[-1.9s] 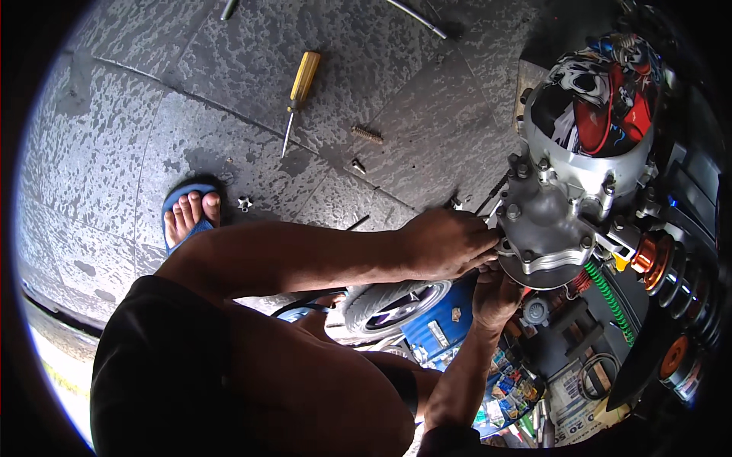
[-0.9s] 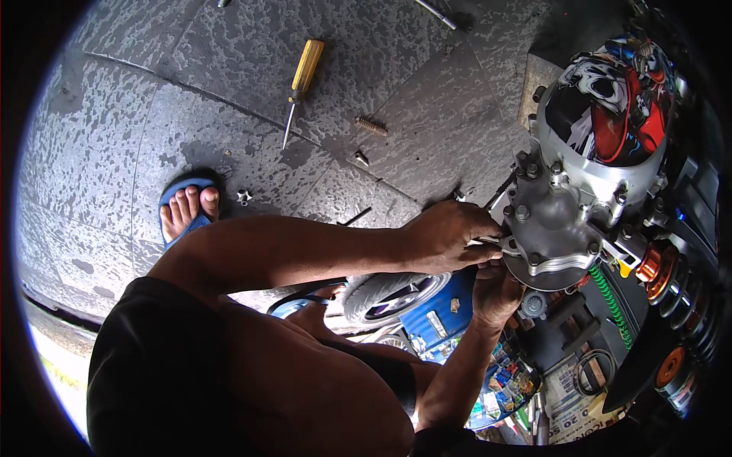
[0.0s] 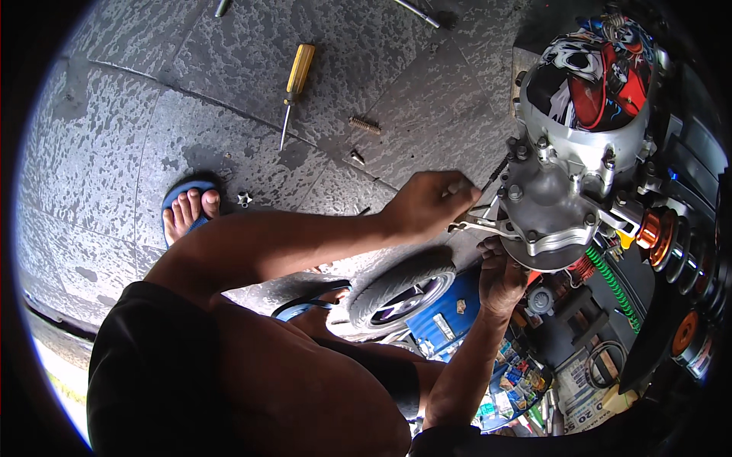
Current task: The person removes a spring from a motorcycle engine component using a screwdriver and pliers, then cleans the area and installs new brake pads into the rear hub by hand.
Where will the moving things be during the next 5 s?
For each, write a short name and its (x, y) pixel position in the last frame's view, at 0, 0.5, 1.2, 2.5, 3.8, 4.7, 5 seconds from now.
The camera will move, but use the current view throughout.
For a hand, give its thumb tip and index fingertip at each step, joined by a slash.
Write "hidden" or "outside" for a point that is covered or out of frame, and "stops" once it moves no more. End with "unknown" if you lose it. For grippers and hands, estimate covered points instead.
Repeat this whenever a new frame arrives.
pair of green-lined brake shoes: hidden (441, 218) (441, 218) (441, 218) (441, 218) (433, 177) (430, 185)
silver brake arm lever: (478, 225) (478, 225) (478, 225) (473, 214) (477, 208) stops
left hand: (476, 201)/(472, 198) (487, 188)/(481, 195) (473, 181)/(463, 184) (470, 217)/(473, 202) (404, 144)/(395, 134) (400, 231)/(393, 217) (442, 205)/(426, 194)
right hand: (514, 247)/(513, 226) (513, 243)/(512, 223) (526, 248)/(512, 232) (496, 206)/(521, 210) (463, 243)/(467, 242) (435, 188)/(446, 190) (433, 198)/(436, 199)

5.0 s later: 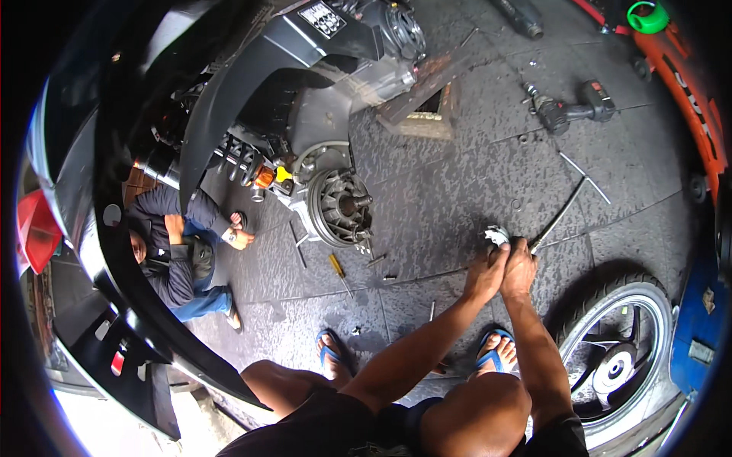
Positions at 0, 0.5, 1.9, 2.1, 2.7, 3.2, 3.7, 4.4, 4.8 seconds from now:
pair of green-lined brake shoes: (496, 239) (434, 249) (346, 208) (349, 208) (338, 209) (343, 206) (345, 208) (340, 204) (331, 211)
left hand: (502, 243)/(497, 249) (431, 236)/(443, 235) (325, 188)/(348, 186) (325, 184)/(347, 184) (336, 178)/(355, 182) (335, 181)/(349, 187) (337, 181)/(354, 194) (342, 196)/(323, 184) (338, 220)/(278, 220)
right hand: (499, 246)/(514, 242) (446, 258)/(452, 234) (355, 182)/(367, 181) (357, 180)/(367, 180) (363, 195)/(362, 181) (366, 190)/(372, 176) stops

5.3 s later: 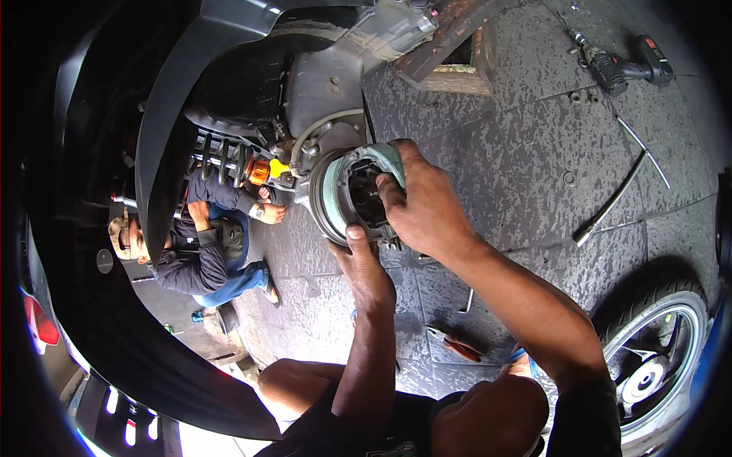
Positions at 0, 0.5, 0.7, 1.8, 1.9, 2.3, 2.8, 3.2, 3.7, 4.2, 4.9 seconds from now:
left hand: (354, 225)/(334, 209) (357, 224)/(344, 215) (365, 223)/(334, 217) (371, 224)/(326, 215) (366, 223)/(326, 216) (353, 224)/(324, 215) (350, 228)/(319, 215) (354, 230)/(319, 216) (351, 232)/(319, 220) (351, 233)/(373, 228) (369, 212)/(363, 214)
right hand: (388, 175)/(394, 152) (385, 167)/(397, 151) (389, 166)/(401, 158) (394, 162)/(402, 167) (393, 159)/(397, 169) (389, 155)/(388, 164) (396, 172)/(405, 181) (409, 192)/(404, 185) (415, 94)/(418, 99) (404, 209)/(402, 220) (397, 210)/(406, 205)

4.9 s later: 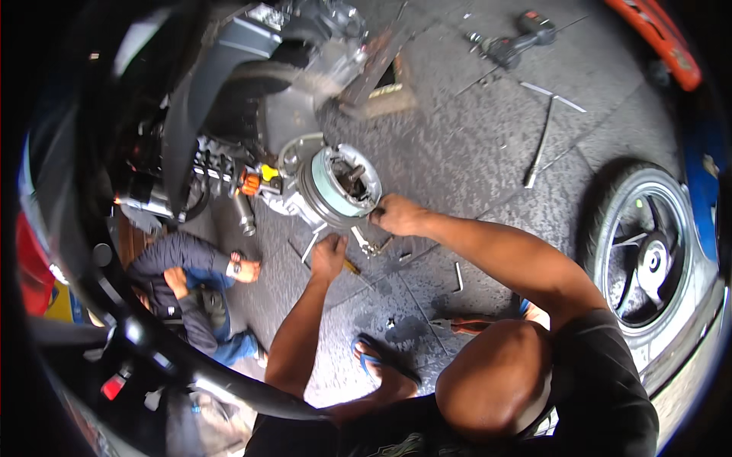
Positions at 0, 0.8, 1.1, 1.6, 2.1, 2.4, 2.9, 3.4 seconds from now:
silver brake arm lever: (363, 240) (378, 227) (385, 230) (394, 228) (404, 222) (404, 222) (400, 219) (401, 213)
short metal bolt: (404, 256) (404, 256) (404, 256) (404, 256) (409, 260) (387, 256) (327, 246) (325, 247)
left hand: (345, 235)/(340, 241) (342, 250)/(347, 255) (366, 237)/(373, 239) (375, 244)/(383, 246) (348, 247)/(356, 256) (364, 245)/(371, 252) (371, 207)/(395, 218) (376, 203)/(390, 202)
right hand: (371, 216)/(377, 213) (398, 194)/(406, 193) (399, 203)/(412, 206) (396, 205)/(412, 213) (433, 260)/(437, 247) (430, 250)/(434, 241) (371, 229)/(372, 219) (363, 224)/(361, 219)

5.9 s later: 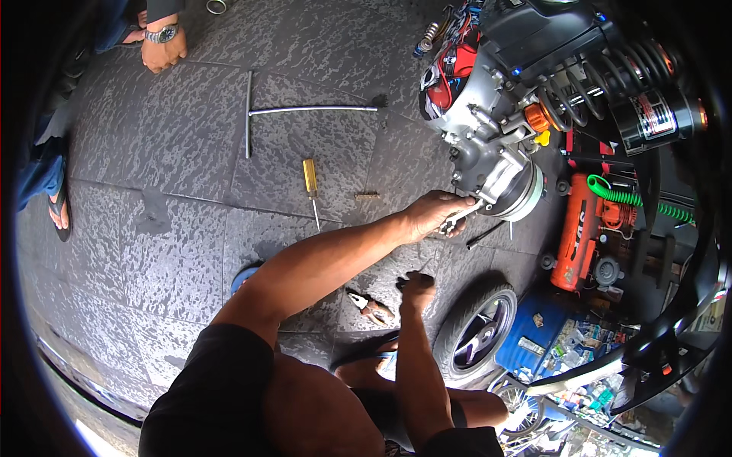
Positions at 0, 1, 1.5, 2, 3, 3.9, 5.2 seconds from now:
L-shaped hex key: (401, 281) (502, 223) (497, 221) (500, 223) (493, 216) (495, 220) (492, 214)
left hand: (479, 200)/(482, 212) (475, 195)/(479, 209) (473, 194)/(476, 207) (472, 193)/(477, 205) (396, 174)/(386, 186) (342, 157)/(337, 136) (435, 203)/(426, 198)
right hand: (421, 270)/(420, 273) (507, 229)/(508, 222) (493, 238)/(499, 211) (506, 232)/(511, 218) (499, 232)/(501, 212) (504, 227)/(497, 214) (491, 232)/(499, 211)

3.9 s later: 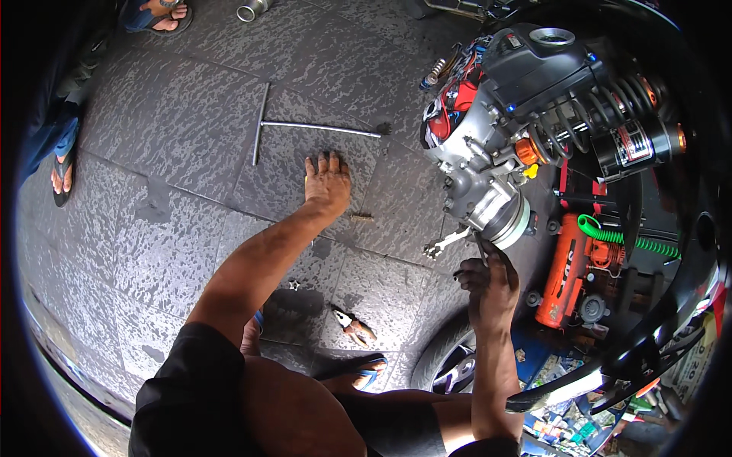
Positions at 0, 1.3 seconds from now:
left hand: (340, 178)/(338, 158) (425, 229)/(416, 223)

